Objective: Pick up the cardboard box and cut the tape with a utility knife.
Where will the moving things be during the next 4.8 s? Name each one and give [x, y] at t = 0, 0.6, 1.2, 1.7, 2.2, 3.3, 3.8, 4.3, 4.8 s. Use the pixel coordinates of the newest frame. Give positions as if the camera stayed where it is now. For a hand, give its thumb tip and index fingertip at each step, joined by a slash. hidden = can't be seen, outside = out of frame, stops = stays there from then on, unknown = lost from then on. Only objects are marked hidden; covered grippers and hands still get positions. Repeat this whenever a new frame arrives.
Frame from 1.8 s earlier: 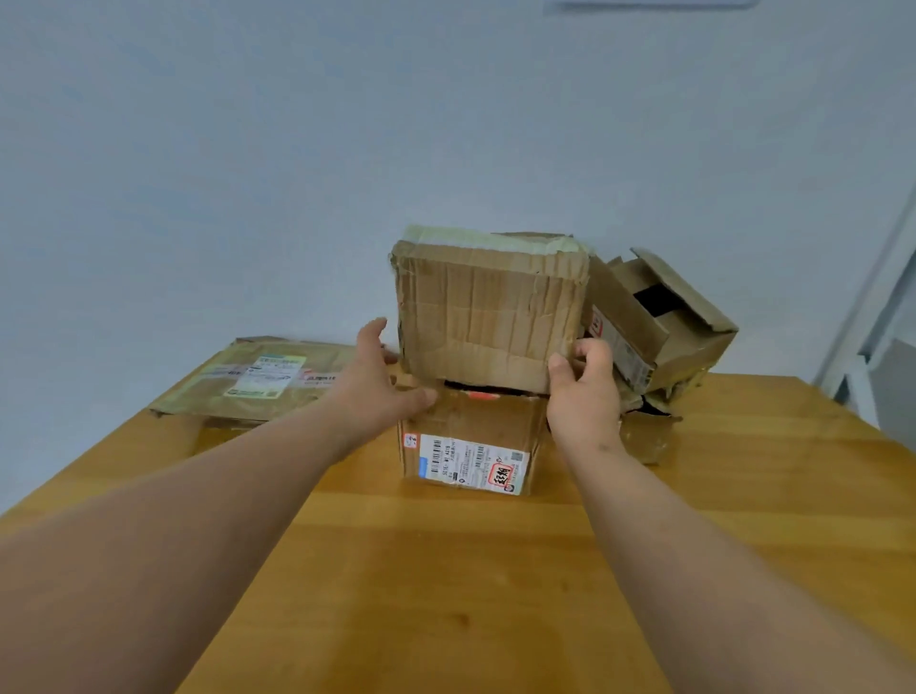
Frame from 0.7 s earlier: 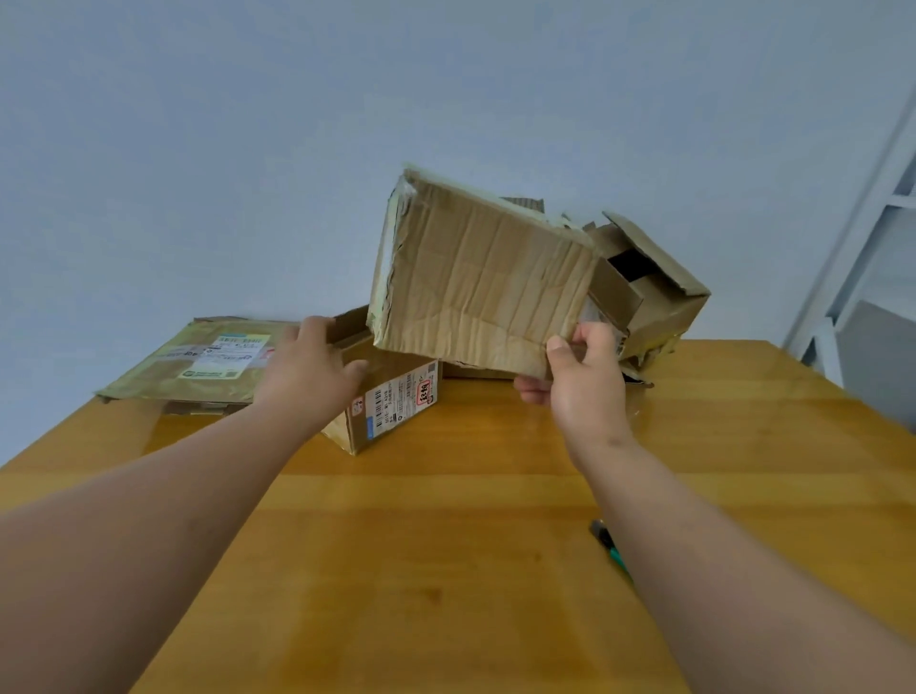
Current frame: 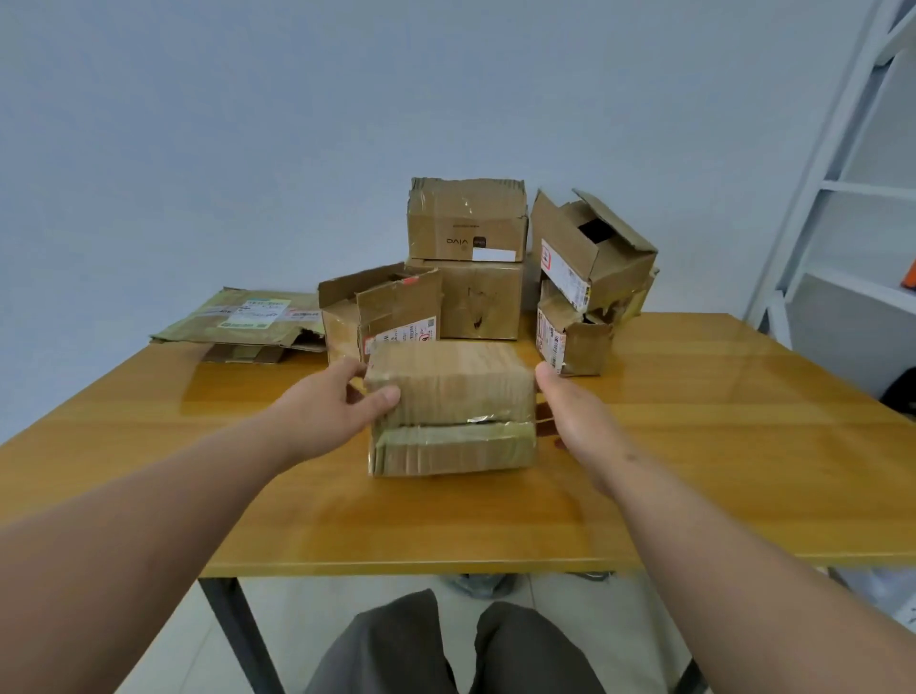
green and black utility knife: [588, 462] [589, 453] [569, 440] [555, 442] [550, 445] [571, 466] [587, 511] [562, 497] [515, 491]
left hand: [402, 389]/[377, 374] [478, 416]/[473, 377] [477, 402]/[480, 375] [478, 398]/[480, 375] [480, 400]/[482, 377] [480, 402]/[456, 387] [491, 393]/[481, 382] [486, 390]/[483, 380] [485, 388]/[481, 382]
right hand: [541, 359]/[517, 397] [589, 452]/[599, 440] [572, 430]/[572, 450] [562, 434]/[555, 448] [554, 442]/[558, 457] [564, 460]/[577, 473] [568, 462]/[563, 467] [554, 454]/[554, 448] [534, 458]/[531, 454]

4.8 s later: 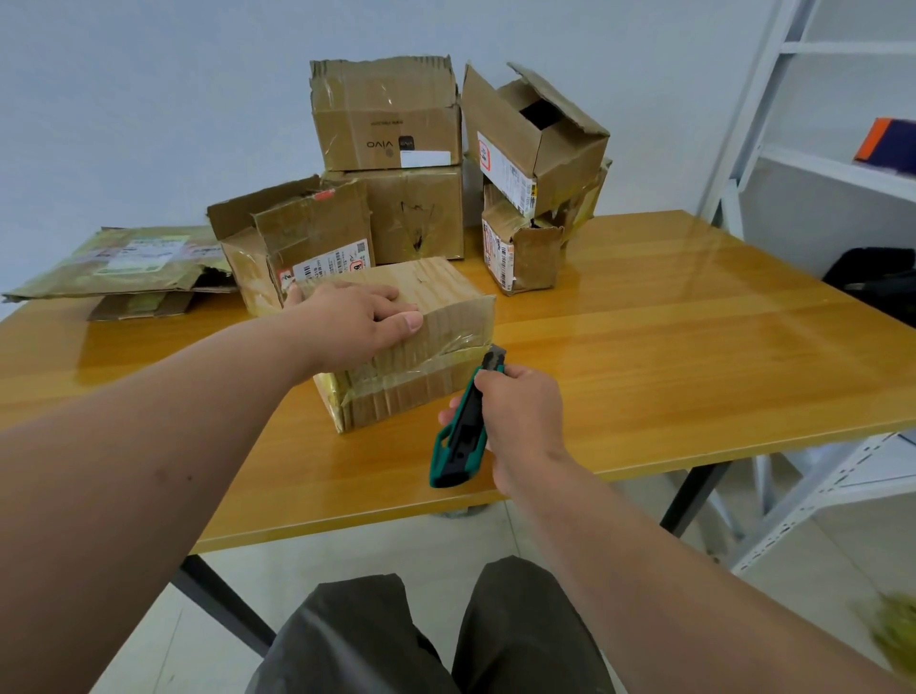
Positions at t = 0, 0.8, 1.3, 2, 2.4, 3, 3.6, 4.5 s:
small taped cardboard box: [398, 342] [399, 339] [403, 337] [409, 334] [408, 329] stops
green and black utility knife: [467, 421] [495, 422] [491, 411] [442, 432] [469, 431] [448, 419] [405, 465] [448, 450]
left hand: [421, 311]/[419, 305] [422, 310]/[419, 304] [428, 305]/[415, 301] [433, 297]/[420, 298] [425, 300]/[423, 292] [425, 299]/[426, 295] [426, 296]/[427, 293] [379, 335]/[400, 306]
right hand: [484, 383]/[479, 380] [490, 376]/[493, 363] [500, 373]/[496, 361] [442, 388]/[431, 384] [463, 387]/[460, 377] [448, 379]/[443, 365] [398, 415]/[380, 406] [420, 398]/[407, 390]

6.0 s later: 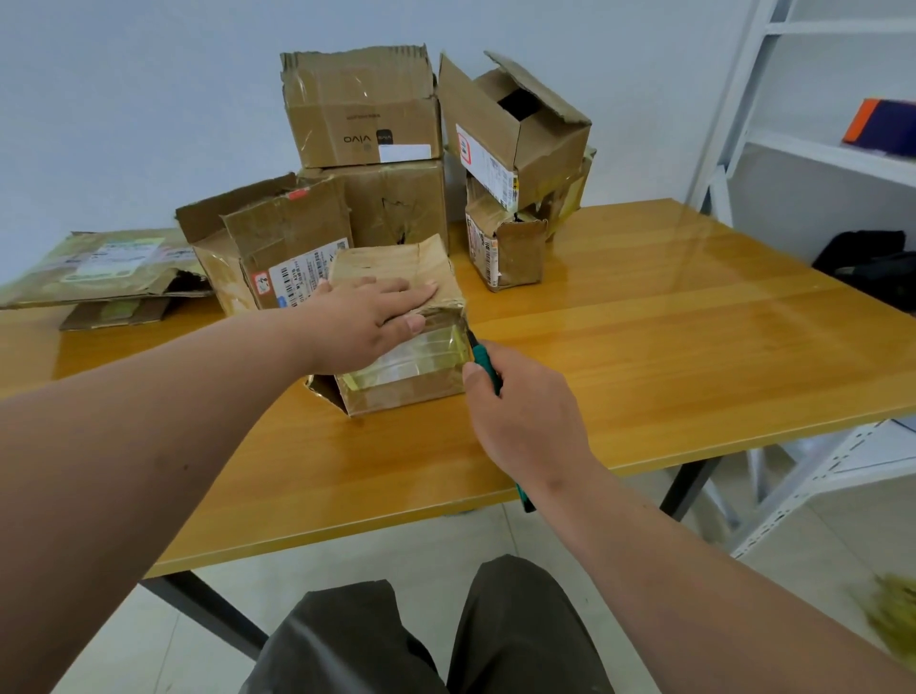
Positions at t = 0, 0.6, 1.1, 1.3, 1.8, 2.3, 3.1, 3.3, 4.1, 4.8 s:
green and black utility knife: [495, 386] [491, 394] [501, 431] [509, 434] [503, 439] [510, 433] [502, 467] [519, 483] [504, 467] [521, 471]
right hand: [473, 359]/[464, 373] [470, 370]/[482, 404] [476, 381]/[482, 410] [483, 385]/[485, 400] [492, 410]/[486, 417] [491, 390]/[490, 408] [489, 411]/[480, 418] [494, 425]/[485, 439] [491, 415]/[480, 429] [494, 413]/[492, 431]

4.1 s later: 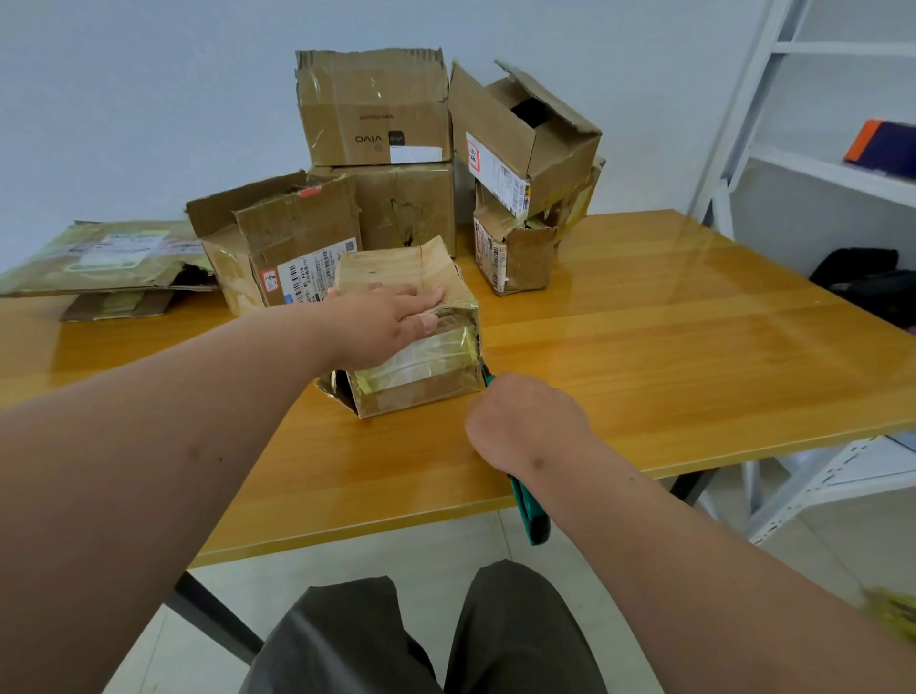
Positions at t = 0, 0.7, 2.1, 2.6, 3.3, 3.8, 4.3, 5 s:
small taped cardboard box: [405, 329] [405, 329] [389, 332] [386, 331] [368, 343] [358, 342] [366, 341] [376, 337]
green and black utility knife: [515, 472] [528, 476] [596, 418] [521, 364] [576, 402] stops
left hand: [433, 314]/[442, 285] [433, 314]/[442, 285] [410, 331]/[444, 301] [389, 341]/[368, 318] [342, 395]/[338, 335] [351, 398]/[331, 320] [372, 350]/[336, 342] [355, 267]/[309, 266]
right hand: [500, 419]/[489, 433] [503, 418]/[500, 435] [553, 365]/[563, 384] [516, 358]/[530, 340] [453, 342]/[457, 321] [444, 331]/[455, 339] [498, 318]/[481, 311] [420, 333]/[463, 288]

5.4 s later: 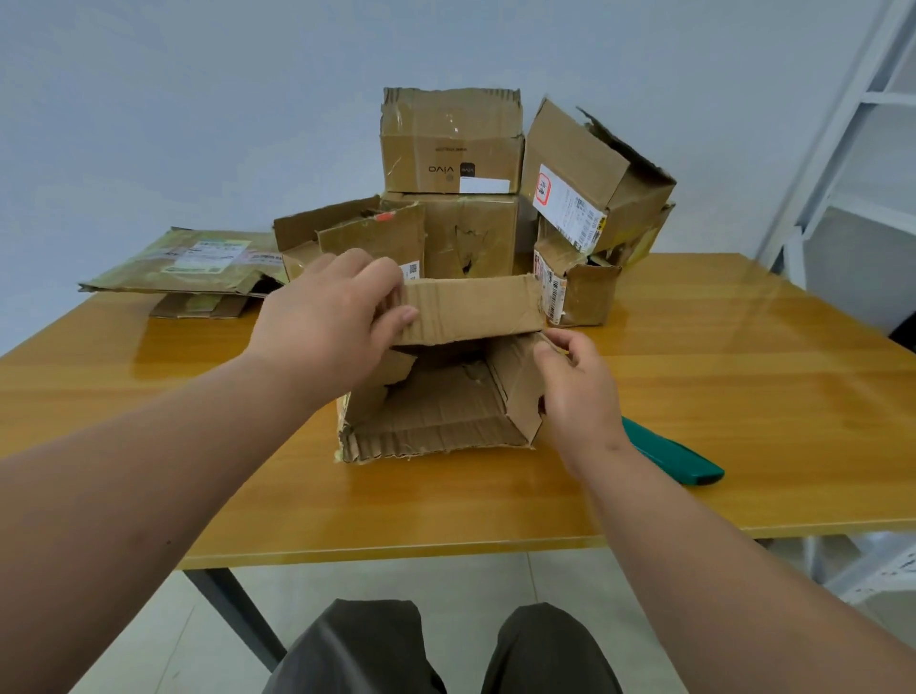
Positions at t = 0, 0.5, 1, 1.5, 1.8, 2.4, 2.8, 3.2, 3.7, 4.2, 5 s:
small taped cardboard box: [441, 369] [434, 351] [431, 338] [450, 365] [455, 368] [463, 363] [455, 356] [473, 319] [479, 322] [463, 295] [451, 312]
left hand: [417, 310]/[396, 290] [399, 352]/[367, 275] [367, 355]/[386, 252] [371, 383]/[416, 254] [373, 406]/[387, 261] [350, 398]/[409, 301] [400, 396]/[411, 308] [405, 330]/[330, 200] [362, 278]/[374, 253] [362, 176]/[357, 242] [430, 325]/[359, 255]
right hand: [541, 340]/[538, 328] [527, 344]/[518, 327] [535, 333]/[526, 324] [562, 360]/[561, 344] [546, 382]/[565, 352] [561, 377]/[552, 343] [532, 365]/[525, 359] [565, 375]/[562, 339] [569, 361]/[557, 329] [578, 278]/[568, 294] [538, 315]/[529, 318]

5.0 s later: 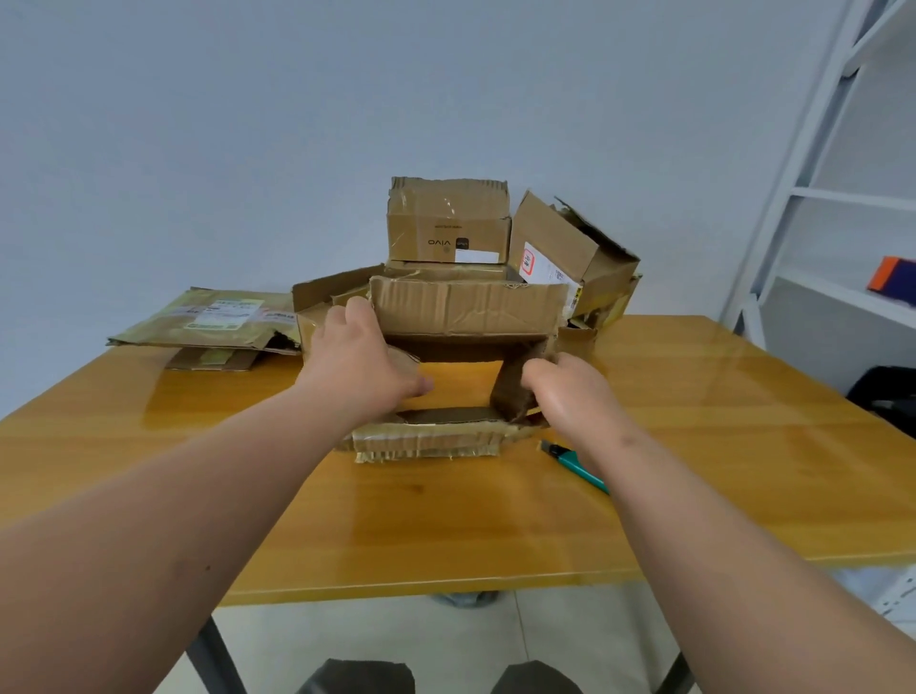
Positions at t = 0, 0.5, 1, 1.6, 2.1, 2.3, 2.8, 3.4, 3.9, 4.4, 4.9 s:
small taped cardboard box: [451, 369] [476, 397] [469, 374] [450, 427] [454, 452] [450, 451] [447, 454] [447, 455] [453, 454] [460, 459] [449, 466]
left hand: [433, 380]/[373, 320] [404, 374]/[448, 337] [414, 367]/[448, 358] [413, 438]/[423, 448] [439, 452]/[435, 427] [442, 455]/[427, 419] [447, 427]/[437, 399] [445, 428]/[435, 393] [446, 448]/[433, 405] [433, 459]/[421, 410] [395, 463]/[392, 400]
right hand: [526, 372]/[518, 375] [562, 396]/[543, 377] [534, 436]/[521, 416] [557, 433]/[568, 413] [496, 450]/[490, 407] [469, 460]/[478, 428] [449, 431]/[467, 399] [457, 433]/[472, 396] [454, 447]/[458, 413] [532, 423]/[542, 415] [523, 419]/[523, 398]

